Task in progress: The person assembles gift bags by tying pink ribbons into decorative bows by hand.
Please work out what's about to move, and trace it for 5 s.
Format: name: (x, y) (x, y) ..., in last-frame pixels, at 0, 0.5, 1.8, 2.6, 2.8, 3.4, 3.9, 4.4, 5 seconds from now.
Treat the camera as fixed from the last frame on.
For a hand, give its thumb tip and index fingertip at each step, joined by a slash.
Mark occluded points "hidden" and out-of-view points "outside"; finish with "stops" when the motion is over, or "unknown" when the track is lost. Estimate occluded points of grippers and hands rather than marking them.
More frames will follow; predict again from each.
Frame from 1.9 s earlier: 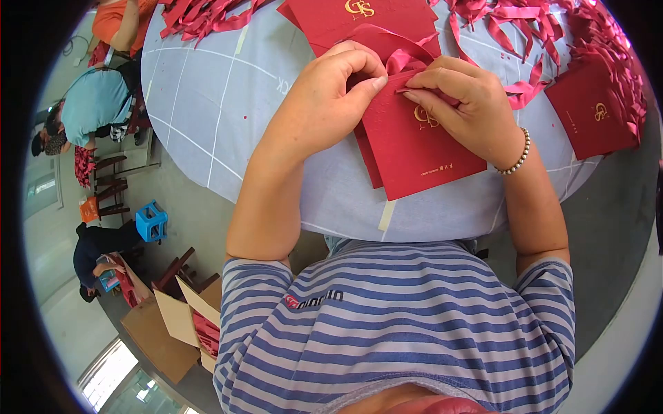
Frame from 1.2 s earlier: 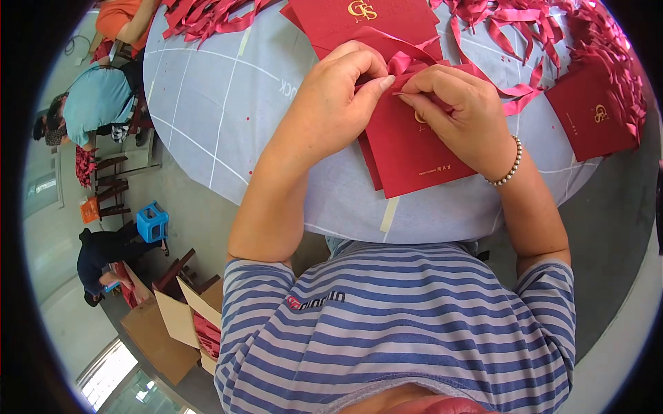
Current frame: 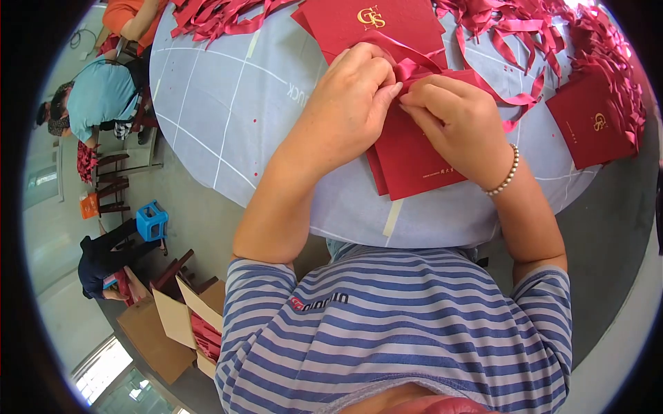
red paper gift bag with gold logo: (425, 140) (432, 149) (431, 161) (427, 165) (433, 161) (433, 162) (427, 161) (429, 163) (435, 173)
pink satin ribbon: (479, 81) (453, 145) (434, 159) (464, 162) (495, 141) (473, 173) (444, 174) (446, 177) (456, 182)
left hand: (389, 87)/(382, 84) (405, 115)/(405, 104) (419, 111)/(424, 83) (432, 125)/(426, 109) (435, 120)/(429, 106) (439, 121)/(430, 112) (435, 121)/(428, 111) (430, 122)/(432, 116) (440, 141)/(442, 139)
right hand: (406, 108)/(409, 99) (431, 104)/(435, 101) (443, 182)/(460, 158) (485, 178)/(487, 164) (530, 158)/(529, 151) (496, 131)/(489, 114) (457, 124)/(461, 122) (453, 129)/(460, 112) (466, 128)/(466, 123)

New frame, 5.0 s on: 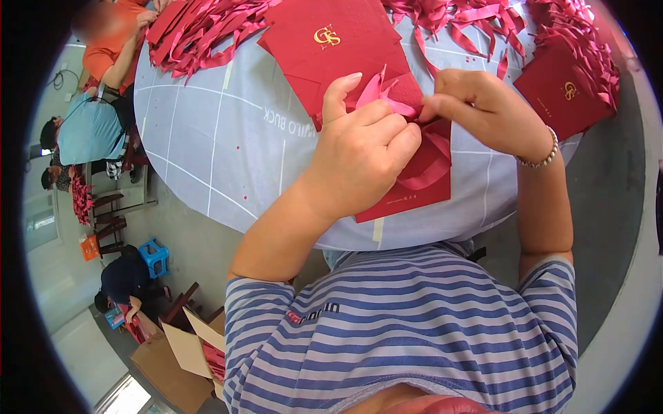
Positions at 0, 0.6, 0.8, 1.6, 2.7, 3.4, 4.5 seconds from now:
red paper gift bag with gold logo: (406, 171) (407, 175) (413, 179) (413, 190) (540, 83) (509, 88) (509, 88)
red paper gift bag with gold logo: hidden hidden (365, 99) (365, 99) (403, 163) (399, 154) (384, 154)
pink satin ribbon: (427, 176) (428, 180) (430, 119) (440, 117) (572, 66) (532, 67) (532, 67)
pink satin ribbon: (433, 68) (433, 68) (433, 68) (433, 68) (433, 68) (438, 84) (397, 101)
left hand: (405, 140)/(406, 138) (407, 147)/(416, 142) (413, 149)/(420, 145) (425, 152)/(422, 142) (383, 144)/(364, 118) (388, 126)/(361, 110) (367, 125)/(360, 97)
right hand: (427, 123)/(428, 118) (421, 116)/(422, 117) (431, 59)/(424, 69) (406, 47)/(413, 58) (565, 109)/(597, 104) (448, 72)/(467, 79) (383, 105)/(387, 97)

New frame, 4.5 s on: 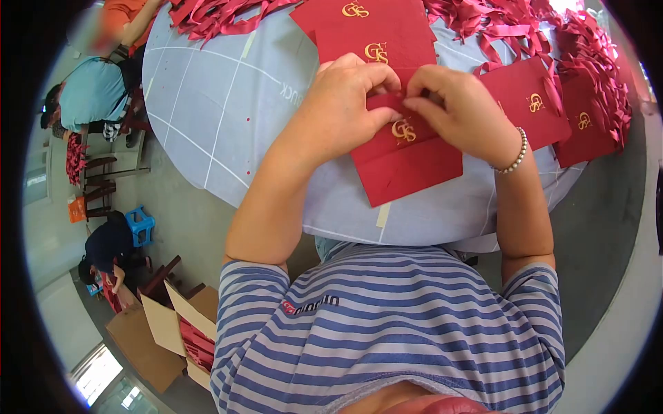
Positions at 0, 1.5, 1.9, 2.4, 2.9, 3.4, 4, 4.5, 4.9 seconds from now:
red paper gift bag with gold logo: (406, 148) (411, 126) (413, 125) (415, 127) (426, 127) (431, 136) (433, 142) (423, 134) (427, 145)
pink satin ribbon: (430, 98) (406, 90) (421, 99) (418, 96) (436, 89) (454, 114) (435, 112) (437, 127) (455, 144)
left hand: (393, 116)/(391, 88) (380, 97)/(371, 79) (380, 94)/(379, 80) (383, 93)/(380, 81) (395, 98)/(398, 86) (398, 103)/(398, 95) (389, 107)/(386, 97) (395, 82)/(395, 67) (425, 108)/(416, 88)
right hand: (413, 100)/(418, 93) (405, 92)/(407, 87) (400, 93)/(403, 90) (401, 94)/(402, 90) (419, 94)/(423, 86) (410, 87)/(418, 85) (398, 31)/(406, 34) (460, 86)/(476, 98) (460, 88)/(471, 89)

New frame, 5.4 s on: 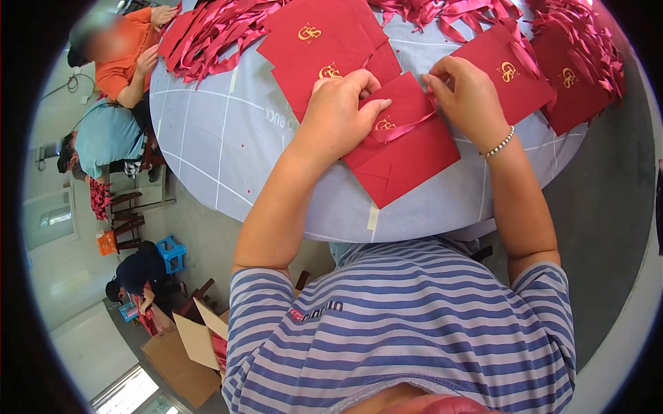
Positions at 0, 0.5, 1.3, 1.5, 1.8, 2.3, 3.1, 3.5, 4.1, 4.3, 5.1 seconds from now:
red paper gift bag with gold logo: (396, 140) (394, 141) (394, 145) (394, 145) (394, 146) (393, 150) (394, 161) (401, 166) (401, 172) (407, 188) (409, 184)
pink satin ribbon: (406, 128) (420, 120) (397, 137) (398, 137) (398, 139) (387, 147) (412, 166) (406, 115) (409, 121) (419, 110) (415, 118)
left hand: (385, 102)/(370, 96) (379, 107)/(366, 96) (377, 108)/(368, 97) (378, 109)/(369, 97) (379, 108)/(370, 97) (377, 113)/(374, 101) (379, 129)/(383, 126) (386, 139)/(390, 132) (389, 140)/(393, 129) (401, 162)/(405, 153) (402, 157)/(408, 145)
right hand: (423, 80)/(434, 80) (422, 69)/(422, 68) (397, 98)/(398, 95) (398, 99)/(399, 95) (400, 102)/(402, 96) (390, 103)/(392, 99) (389, 100)/(397, 100) (367, 67)/(372, 89) (358, 65)/(362, 82) (373, 39)/(381, 53) (356, 81)/(365, 97)

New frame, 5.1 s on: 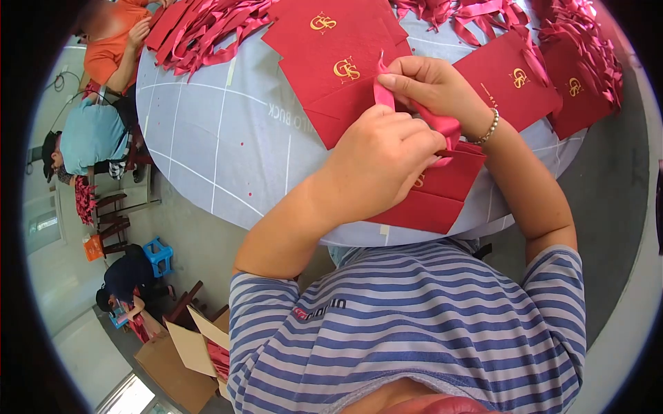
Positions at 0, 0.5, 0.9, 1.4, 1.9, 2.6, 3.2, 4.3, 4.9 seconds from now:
red paper gift bag with gold logo: (430, 188) (431, 194) (413, 212) (421, 221) (417, 221) (455, 207) (422, 159) (424, 170) (421, 136)
pink satin ribbon: (440, 122) (457, 108) (448, 129) (451, 152) (445, 162) (458, 129) (389, 120) (389, 116) (385, 74)
left hand: (429, 162)/(438, 150) (432, 154)/(432, 147) (436, 185)/(431, 171) (436, 208)/(436, 194) (436, 198)/(420, 185) (443, 176)/(431, 163) (345, 65)/(335, 55) (384, 150)/(376, 124) (385, 117)/(395, 85)
right hand: (380, 78)/(386, 95) (441, 31)/(431, 36) (420, 69)/(426, 82) (384, 119)/(391, 139) (373, 139)/(396, 148) (409, 69)/(383, 91) (464, 49)/(477, 54) (420, 116)/(408, 109) (419, 93)/(424, 85)

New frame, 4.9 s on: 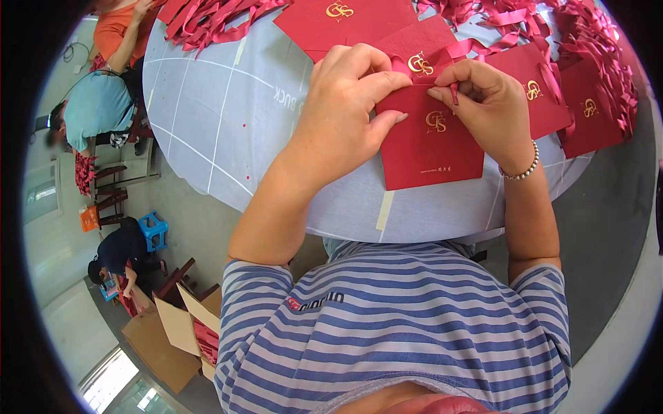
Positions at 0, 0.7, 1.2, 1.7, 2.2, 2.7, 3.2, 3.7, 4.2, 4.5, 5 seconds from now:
red paper gift bag with gold logo: (431, 137) (422, 122) (420, 128) (423, 131) (433, 143) (435, 141) (443, 152) (451, 183) (448, 151) (450, 161) (420, 147)
pink satin ribbon: (400, 67) hidden hidden hidden (434, 62) (401, 71) (408, 78) (409, 79) (409, 80) (403, 74) (394, 66)
pink satin ribbon: (456, 52) (440, 51) (429, 55) (429, 55) (451, 55) (441, 100) (435, 114) (448, 110) (438, 117) (454, 126) (425, 121)
left hand: (395, 112)/(410, 80) (383, 101)/(383, 75) (387, 103)/(386, 77) (392, 107)/(389, 85) (397, 118)/(398, 102) (402, 113)/(410, 101) (407, 121)/(418, 108) (415, 152)/(422, 140) (411, 123)/(420, 109) (407, 132)/(412, 117) (387, 116)/(375, 99)
right hand: (433, 91)/(439, 84) (442, 80)/(438, 58) (412, 99)/(412, 88) (414, 102)/(417, 99) (415, 104)/(419, 105) (424, 109)/(426, 92) (423, 103)/(425, 102) (409, 32)/(411, 38) (426, 100)/(437, 101) (426, 14)/(434, 18) (468, 133)/(470, 124)

